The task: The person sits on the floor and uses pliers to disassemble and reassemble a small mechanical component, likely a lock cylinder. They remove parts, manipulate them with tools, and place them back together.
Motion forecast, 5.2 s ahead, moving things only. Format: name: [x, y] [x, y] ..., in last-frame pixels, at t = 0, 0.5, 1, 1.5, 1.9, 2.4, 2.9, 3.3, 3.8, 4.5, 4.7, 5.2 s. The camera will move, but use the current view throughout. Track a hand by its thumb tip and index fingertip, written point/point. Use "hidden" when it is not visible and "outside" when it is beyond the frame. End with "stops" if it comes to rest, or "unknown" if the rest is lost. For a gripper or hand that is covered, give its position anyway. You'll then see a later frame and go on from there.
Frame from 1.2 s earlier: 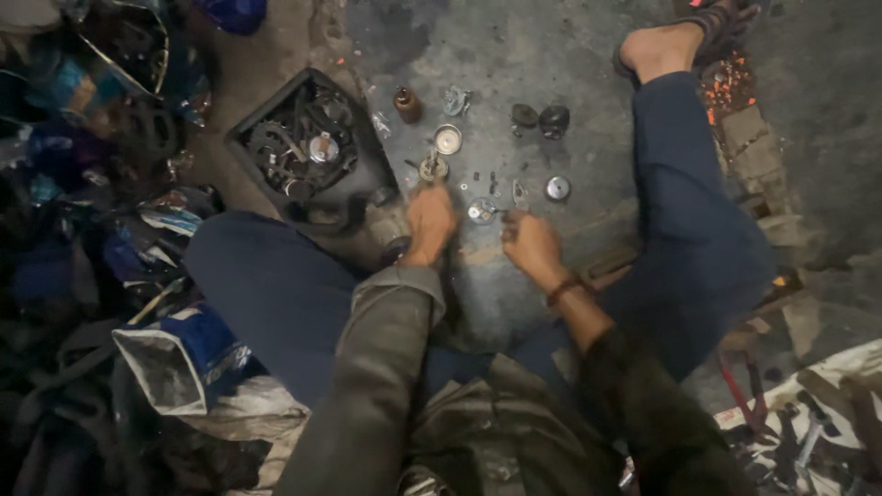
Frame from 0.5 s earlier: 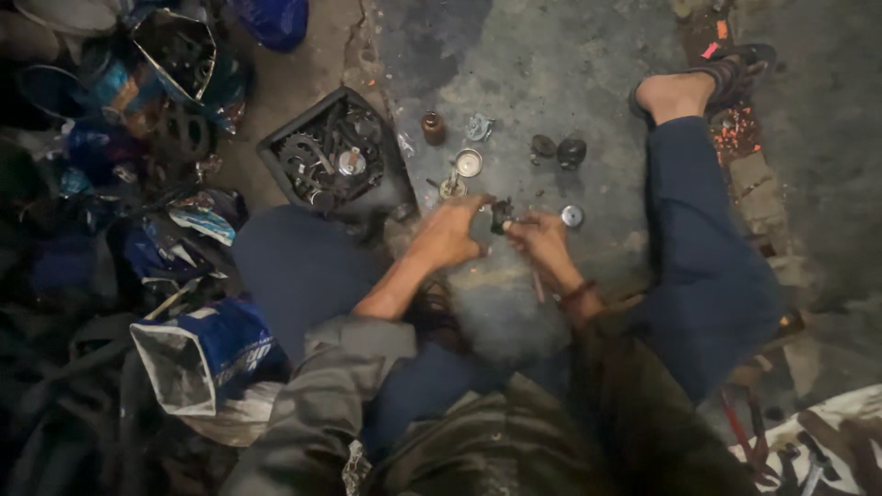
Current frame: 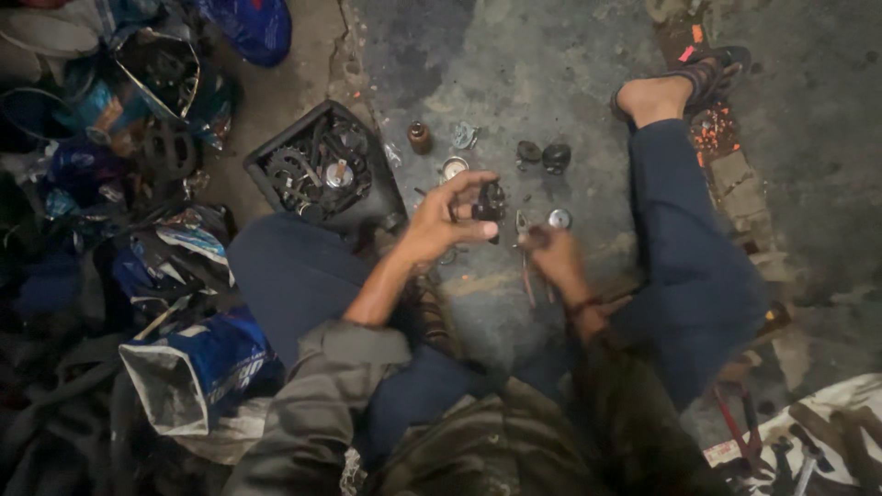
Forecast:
long-nose pliers: [528, 256] [528, 259] [518, 255] [513, 259] [513, 261] [509, 286] [530, 265] [546, 249] [553, 251] [551, 259] [545, 265] [538, 287]
small black metal mechanism: [489, 203] [473, 188] [466, 189] [479, 196] [485, 197] [483, 220] [473, 226] [508, 203] [520, 200] [515, 209] [507, 214] [507, 226]
left hand: [492, 232]/[493, 180] [474, 207]/[478, 165] [474, 209]/[477, 161] [482, 221]/[486, 170] [488, 227]/[494, 174] [499, 222]/[489, 204] [467, 186]/[467, 216] [462, 194]/[487, 180] [454, 181]/[497, 169] [467, 185]/[502, 163] [468, 204]/[507, 185] [495, 249]/[506, 186]
right hand: [520, 241]/[527, 239] [517, 279]/[528, 278] [524, 312]/[513, 275] [530, 317]/[528, 248] [529, 318]/[527, 252] [519, 351]/[505, 311] [561, 293]/[562, 250] [571, 292]/[573, 250] [571, 293]/[576, 251] [562, 303]/[569, 265] [557, 304]/[557, 266] [547, 340]/[529, 297]

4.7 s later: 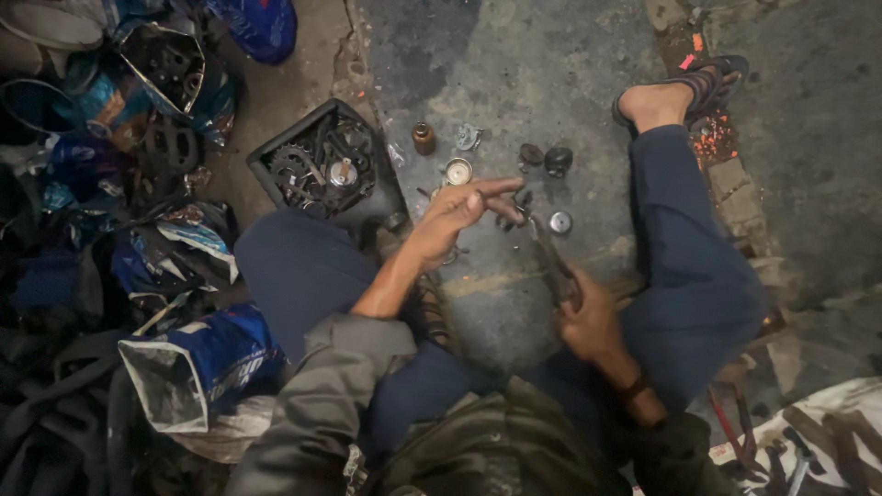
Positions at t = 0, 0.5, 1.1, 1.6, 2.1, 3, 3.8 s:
long-nose pliers: [553, 262] [544, 284] [538, 276] [534, 276] [532, 277] [544, 277] [535, 285]
small black metal mechanism: [517, 209] [516, 222] [501, 233] [496, 229] [491, 230] [520, 221] [499, 228]
left hand: [480, 198]/[518, 181] [505, 244]/[518, 182] [498, 206]/[497, 193] [498, 206]/[499, 205] [498, 203]/[502, 196] [508, 242]/[514, 207] [495, 209]/[498, 203]
right hand: [561, 302]/[563, 264] [551, 337]/[534, 294] [542, 329]/[544, 274] [542, 330]/[541, 284] [541, 333]/[537, 283] stops

